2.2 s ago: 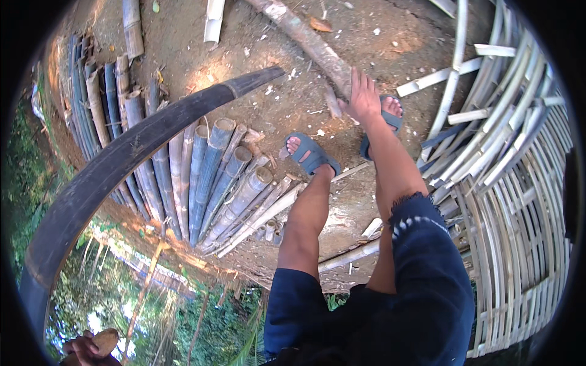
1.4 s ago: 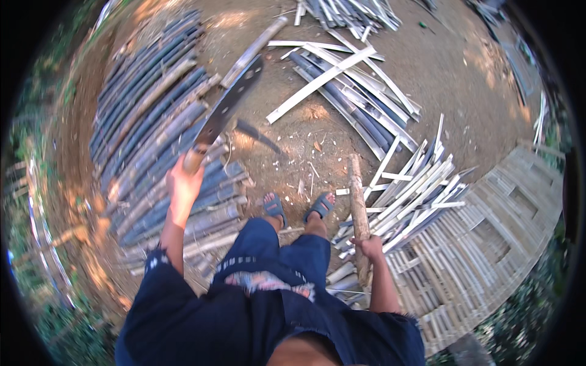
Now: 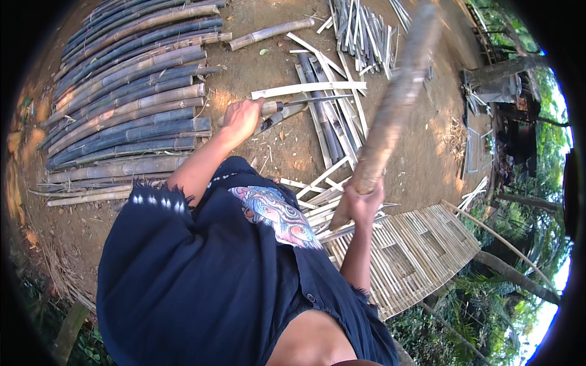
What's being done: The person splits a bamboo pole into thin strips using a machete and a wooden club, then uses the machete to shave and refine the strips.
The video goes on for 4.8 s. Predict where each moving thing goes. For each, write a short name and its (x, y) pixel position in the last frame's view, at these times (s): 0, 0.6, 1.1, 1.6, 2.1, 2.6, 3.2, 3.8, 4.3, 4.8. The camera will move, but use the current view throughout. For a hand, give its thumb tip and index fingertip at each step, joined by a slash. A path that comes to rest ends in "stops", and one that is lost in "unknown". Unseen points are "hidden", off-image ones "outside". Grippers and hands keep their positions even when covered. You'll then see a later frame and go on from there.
machete with wooden handle: (293, 102) (285, 100) (285, 100) (281, 95) (261, 123) (280, 110) (274, 113) (270, 119) (261, 121) (256, 134)
wooden club: (389, 124) (330, 132) (434, 149) (431, 114) (308, 148) (395, 118) (370, 140) (349, 125) (301, 133) (287, 140)
long dark bamboo slat: (279, 115) (281, 107) (279, 104) (285, 95) (285, 115) (309, 91) (308, 84) (310, 87) (306, 79) (308, 103)
left hand: (256, 113)/(259, 104) (251, 111)/(255, 103) (249, 114)/(254, 108) (251, 107)/(253, 103) (244, 124)/(245, 125) (257, 120)/(258, 120) (253, 124)/(253, 122) (250, 129)/(251, 126) (243, 134)/(244, 130) (243, 141)/(243, 140)
right hand: (350, 180)/(368, 171) (318, 174)/(332, 165) (361, 140)/(384, 137) (381, 130)/(397, 123) (303, 169)/(313, 168) (329, 147)/(352, 140) (328, 141)/(339, 139) (315, 136)/(325, 135) (295, 151)/(304, 145) (282, 157)/(291, 155)

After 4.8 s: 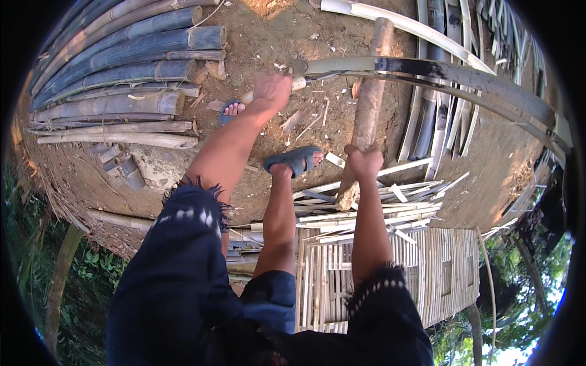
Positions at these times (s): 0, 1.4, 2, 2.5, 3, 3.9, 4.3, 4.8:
machete with wooden handle: (313, 79) (298, 81) (308, 90) stops
wooden club: (369, 110) (412, 137) stops
long dark bamboo slat: (444, 75) (434, 75) (415, 69) hidden hidden (180, 26) (201, 34) outside
thin split bamboo strip: hidden (440, 116) (417, 91) (369, 80) (444, 140) (381, 248) (369, 222) (351, 186)
left hand: (282, 88)/(283, 84) (271, 101)/(272, 93) (314, 90)/(300, 62) unknown
right hand: (351, 150)/(366, 146) (511, 160)/(488, 146) (495, 102)/(486, 97) (473, 38)/(462, 67) (480, 135)/(475, 139) (409, 256)/(404, 258) (341, 187)/(347, 187) (268, 95)/(286, 98)

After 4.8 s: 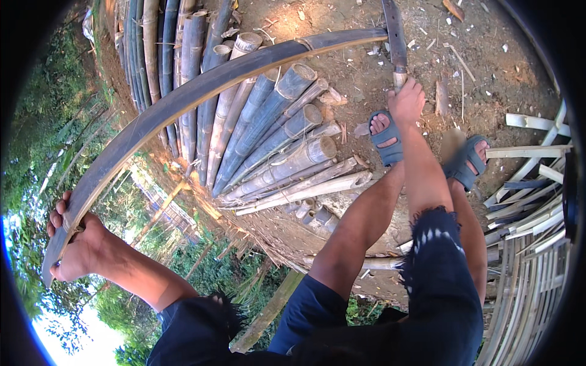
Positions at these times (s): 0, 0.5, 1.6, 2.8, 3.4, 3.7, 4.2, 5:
machete with wooden handle: (397, 50) hidden (35, 297) (40, 213) (348, 22) (194, 95) (344, 25) (459, 174)
long dark bamboo slat: (174, 105) (124, 152) (170, 176) (173, 165) (181, 119) (189, 133) (202, 121) (338, 183)
left hand: (52, 257)/(55, 228) (40, 285)/(38, 273) unknown
right hand: (392, 88)/(412, 79) (437, 217)/(468, 185) (291, 204)/(300, 169) (275, 161)/(271, 123) (400, 75)/(407, 67) (323, 122)/(334, 99) (389, 74)/(401, 71) (446, 217)/(461, 204)

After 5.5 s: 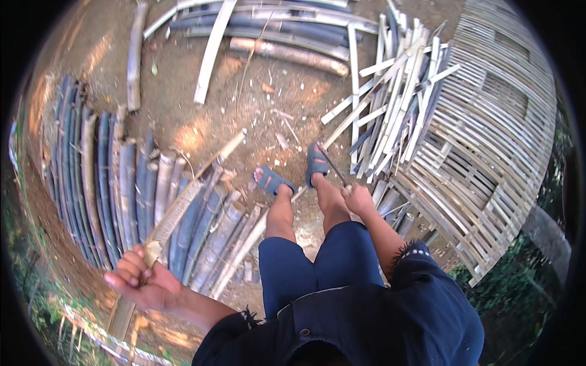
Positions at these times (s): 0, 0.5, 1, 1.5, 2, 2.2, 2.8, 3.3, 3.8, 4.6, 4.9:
machete with wooden handle: (333, 167) (354, 207) (371, 241) (420, 191) (412, 163) (405, 147) (357, 55) hidden hidden (261, 51) (269, 68)
long dark bamboo slat: (176, 212) outside (468, 102) hidden hidden hidden hidden hidden hidden hidden hidden
right hand: (341, 188)/(353, 189) (380, 270)/(378, 278) (366, 253)/(362, 259) (414, 203)/(408, 213) (400, 211)/(403, 210) (395, 206)/(398, 204) (348, 72)/(371, 67) unknown

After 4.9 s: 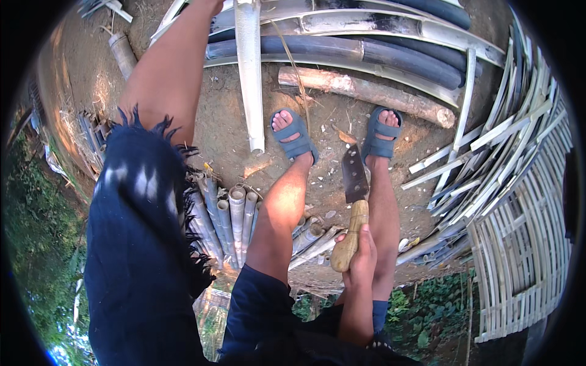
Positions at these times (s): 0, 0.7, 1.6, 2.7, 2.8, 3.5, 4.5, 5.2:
machete with wooden handle: (356, 192) (346, 180) outside outside outside outside outside outside
half-round bamboo pole section: (248, 50) (268, 47) outside (346, 329) (343, 328) outside outside outside
left hand: outside outside outside (327, 337)/(336, 337) (328, 337)/(338, 338) outside outside outside
right hand: (364, 225)/(354, 222) (347, 223)/(350, 227) outside outside outside outside outside outside

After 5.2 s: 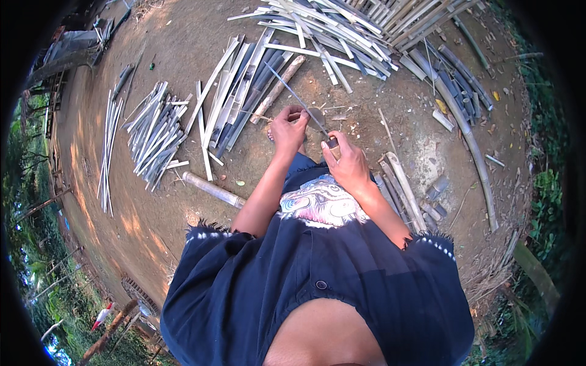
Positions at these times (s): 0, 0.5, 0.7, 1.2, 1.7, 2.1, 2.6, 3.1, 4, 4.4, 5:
machete with wooden handle: (304, 107) (315, 111) (322, 118) (323, 133) (328, 157) (319, 149) (300, 112) (304, 94) (327, 101) (333, 107) hidden
half-round bamboo pole section: (311, 118) (318, 122) (315, 124) (321, 127) (319, 143) (324, 162) (316, 138) (306, 94) (333, 93) (346, 80) (350, 149)
left hand: (304, 111)/(301, 109) (270, 63)/(267, 55) (344, 56)/(335, 31) (326, 84)/(322, 67) (314, 101)/(311, 92) (315, 116)/(312, 108) (278, 94)/(281, 95) (288, 84)/(284, 82) (329, 82)/(325, 79) (341, 65)/(334, 61) (348, 102)/(345, 100)
right hand: (324, 147)/(332, 134) (329, 145)/(339, 142) (333, 144)/(342, 142) (336, 157)/(346, 152) (336, 173)/(344, 166) (336, 181)/(339, 174) (317, 157)/(324, 147) (314, 131)/(322, 129) (328, 134)/(332, 130) (334, 121)/(338, 122) (333, 147)/(339, 142)

